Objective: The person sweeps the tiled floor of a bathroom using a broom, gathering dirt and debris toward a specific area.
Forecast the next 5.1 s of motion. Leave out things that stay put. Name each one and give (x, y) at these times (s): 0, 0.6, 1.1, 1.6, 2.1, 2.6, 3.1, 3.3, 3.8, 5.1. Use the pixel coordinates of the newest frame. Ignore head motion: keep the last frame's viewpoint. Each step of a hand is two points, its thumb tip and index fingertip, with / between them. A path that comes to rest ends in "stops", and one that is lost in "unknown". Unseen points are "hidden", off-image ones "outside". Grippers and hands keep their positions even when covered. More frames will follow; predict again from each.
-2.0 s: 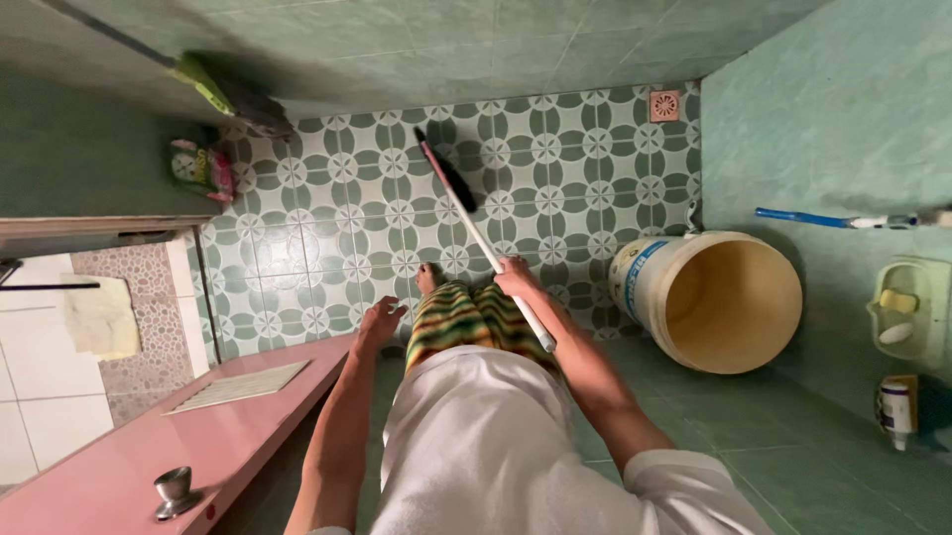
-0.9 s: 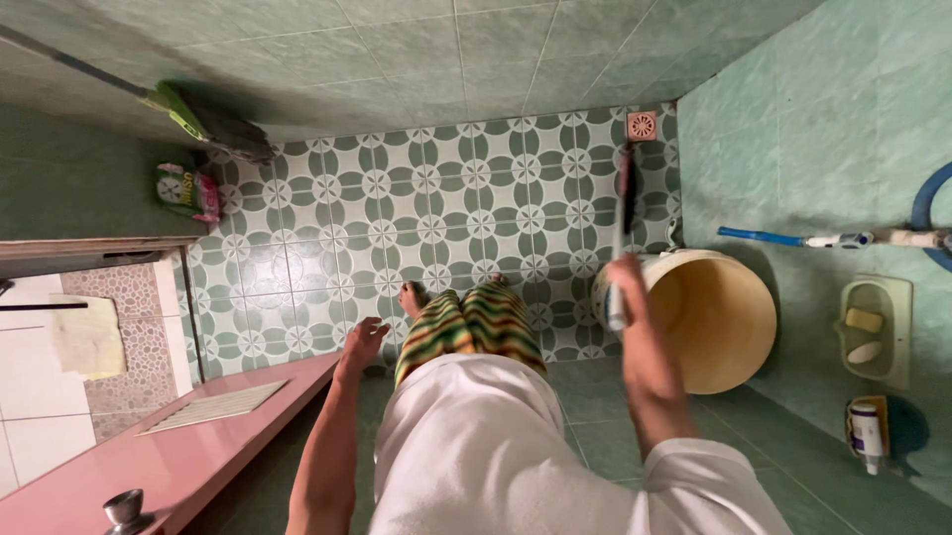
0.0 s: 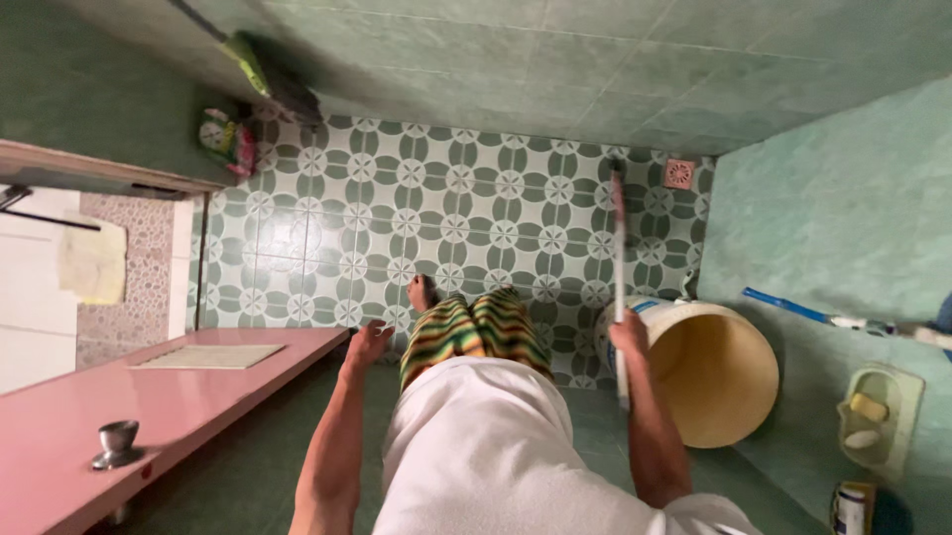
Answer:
pink broom with white handle and black bristles: (619, 267) (540, 228) (469, 231) (579, 278) (454, 231) (420, 225) (537, 317) (521, 306) (424, 241) (413, 223)
left hand: (397, 325)/(388, 317) (372, 336)/(362, 329) (358, 329)/(350, 321) (340, 315)/(332, 308) (324, 308)/(318, 300) (327, 300)/(323, 291) (343, 290)/(346, 286) (346, 290)/(349, 291) (355, 310)/(360, 309) (320, 269)/(317, 257)
right hand: (612, 317)/(614, 309) (533, 273)/(540, 266) (496, 288)/(492, 267) (570, 314)/(575, 315) (456, 276)/(462, 265) (434, 292)/(443, 275) (517, 349)/(523, 351) (502, 337)/(507, 336) (433, 292)/(439, 283) (412, 277)/(420, 271)

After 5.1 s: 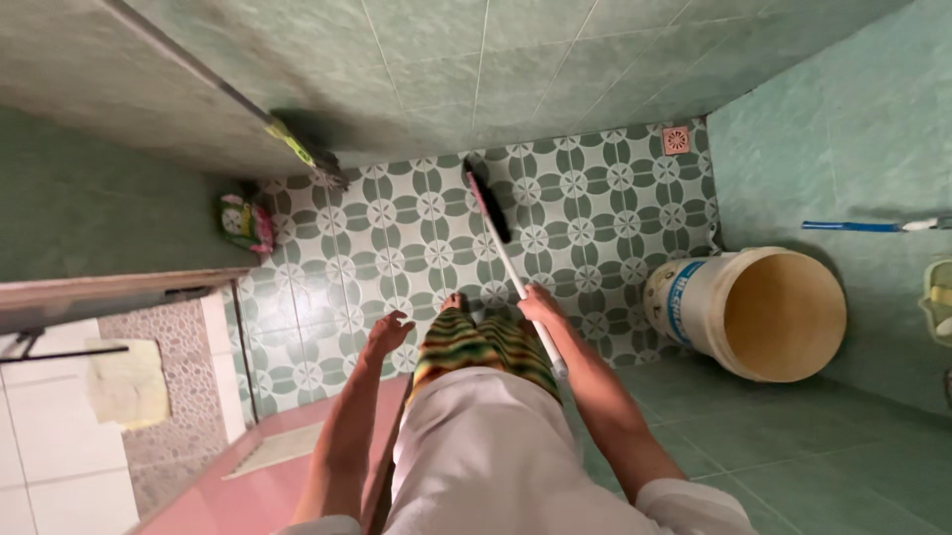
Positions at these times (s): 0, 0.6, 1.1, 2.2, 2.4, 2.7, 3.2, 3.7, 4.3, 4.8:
pink broom with white handle and black bristles: (500, 250) (594, 309) (550, 288) (633, 340) (612, 334) (542, 291) (554, 275) (640, 324) (477, 278) (537, 288)
left hand: (420, 319)/(409, 309) (408, 310)/(406, 305) (403, 316)/(394, 304) (455, 339)/(448, 325) (463, 342)/(455, 328) (459, 348)/(448, 335) (450, 350)/(438, 338) (443, 350)/(431, 336) (424, 354)/(413, 342) (412, 350)/(402, 339)
right hand: (516, 300)/(518, 292) (580, 349)/(587, 352) (542, 333)/(544, 333) (623, 377)/(620, 375) (608, 365)/(604, 361) (550, 337)/(552, 329) (574, 333)/(576, 316) (629, 355)/(633, 361) (492, 318)/(494, 312) (550, 348)/(558, 332)

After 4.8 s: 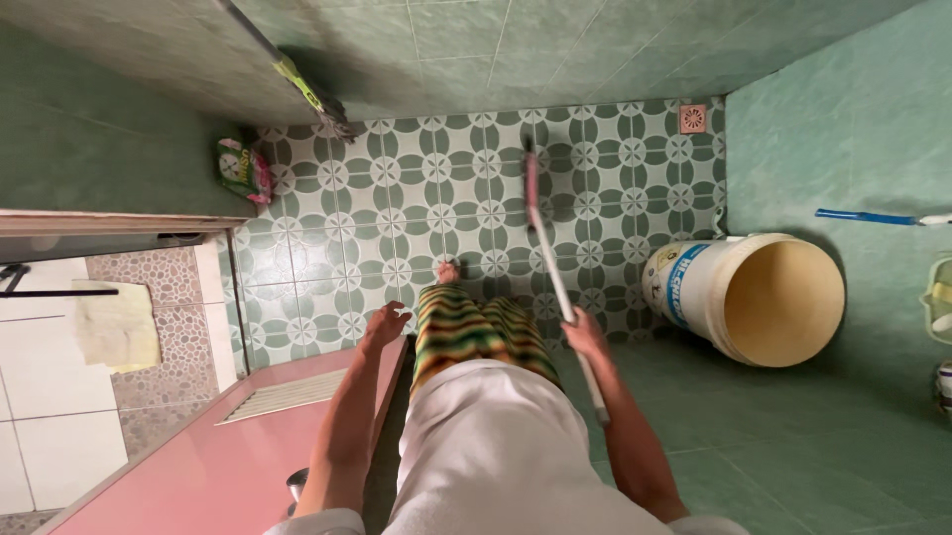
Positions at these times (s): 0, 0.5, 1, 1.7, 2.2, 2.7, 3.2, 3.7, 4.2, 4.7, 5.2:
pink broom with white handle and black bristles: (547, 256) (592, 290) (464, 230) (622, 248) (623, 251) (607, 215) (679, 256) (543, 225) (639, 228) (660, 241) (624, 210)
left hand: (416, 309)/(407, 298) (413, 304)/(403, 292) (403, 295)/(394, 284) (431, 280)/(419, 267) (493, 283)/(478, 266) (513, 285)/(496, 273) (502, 300)/(488, 291) (496, 309)/(483, 298) (473, 311)/(462, 303) (500, 313)/(486, 304) (558, 284)/(543, 274)
right hand: (556, 317)/(565, 301) (591, 324)/(593, 325) (474, 273)/(477, 267) (615, 288)/(622, 279) (627, 292)/(628, 285) (636, 271)/(633, 254) (676, 278)/(678, 285) (571, 262)/(562, 262) (648, 281)/(654, 264) (663, 277)/(665, 280) (662, 265)/(656, 254)

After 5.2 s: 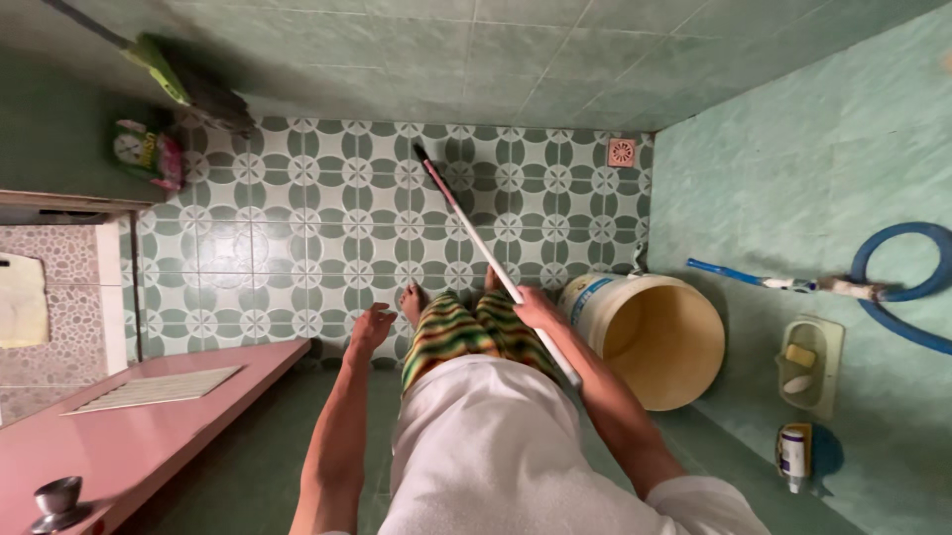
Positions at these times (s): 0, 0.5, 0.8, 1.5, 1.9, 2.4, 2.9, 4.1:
pink broom with white handle and black bristles: (478, 241) (634, 243) (588, 235) (550, 226) (607, 230) (472, 211) (445, 210) (361, 195)
left hand: (401, 309)/(392, 297) (438, 303)/(427, 291) (443, 306)/(432, 296) (432, 323)/(423, 316) (413, 318)/(403, 313) (388, 320)/(378, 315) (369, 316)/(360, 312) (343, 319)/(335, 314)
right hand: (508, 301)/(507, 289) (631, 290)/(633, 286) (590, 274)/(590, 268) (576, 275)/(572, 258) (612, 263)/(616, 270) (492, 251)/(493, 245) (488, 260)/(481, 243) (394, 232)/(393, 222)

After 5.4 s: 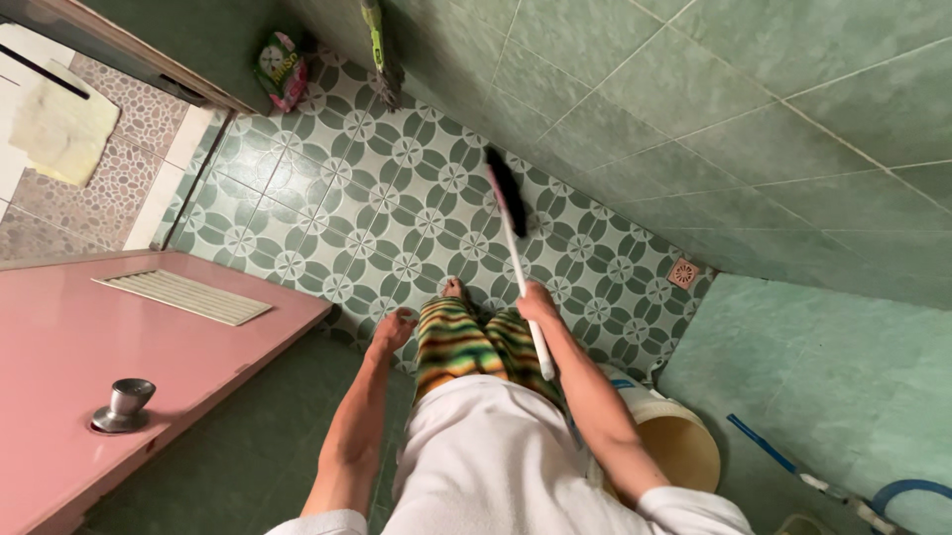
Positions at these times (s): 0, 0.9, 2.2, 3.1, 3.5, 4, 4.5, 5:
pink broom with white handle and black bristles: (513, 250) (660, 348) (684, 351) (523, 237) (598, 308) (527, 289) (448, 250) (484, 249)
left hand: (423, 317)/(415, 307) (463, 335)/(451, 323) (489, 348)/(474, 337) (438, 347)/(426, 338) (428, 331)/(418, 320) (417, 321)/(409, 313) (420, 342)/(411, 333) (456, 349)/(441, 346)
right hand: (519, 296)/(521, 285) (652, 370)/(651, 374) (689, 383)/(689, 386) (544, 285)/(545, 264) (607, 348)/(606, 337) (540, 324)/(540, 324) (493, 295)/(486, 278) (527, 267)/(520, 260)

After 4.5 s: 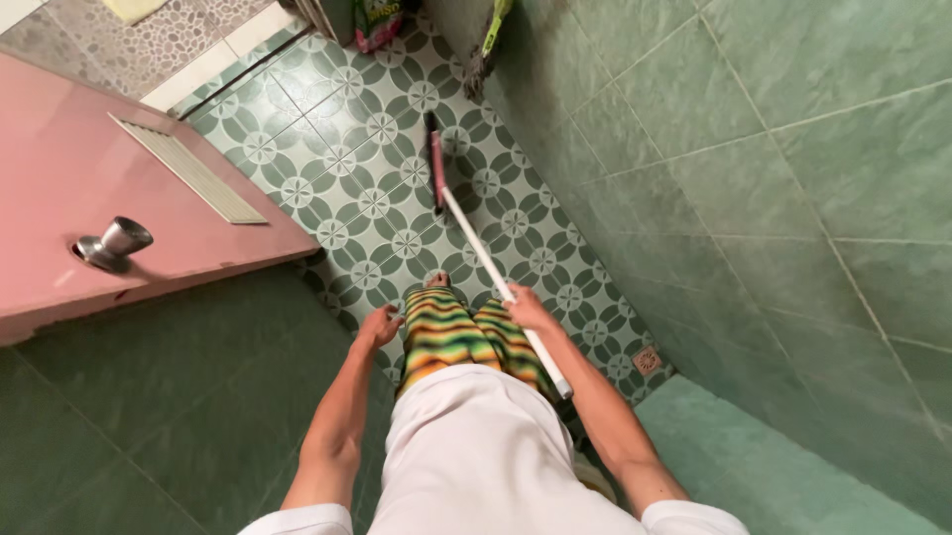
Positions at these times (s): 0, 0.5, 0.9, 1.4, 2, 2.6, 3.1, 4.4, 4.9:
pink broom with white handle and black bristles: (474, 241) (505, 255) (516, 244) (484, 369) (519, 283) (509, 426) (523, 324) (531, 365) (540, 244)
left hand: (409, 314)/(402, 302) (440, 335)/(426, 326) (478, 371)/(462, 366) (493, 404)/(478, 403) (525, 441)/(512, 440) (546, 448)/(533, 447) (553, 441)/(540, 442) (576, 431)/(564, 435) (576, 408)/(564, 410)
right hand: (497, 299)/(496, 282) (537, 288)/(532, 279) (558, 278)/(548, 265) (526, 363)/(517, 361) (553, 299)/(546, 293) (555, 412)/(543, 408) (568, 315)/(560, 314) (568, 345)/(560, 341) (585, 239)/(577, 239)

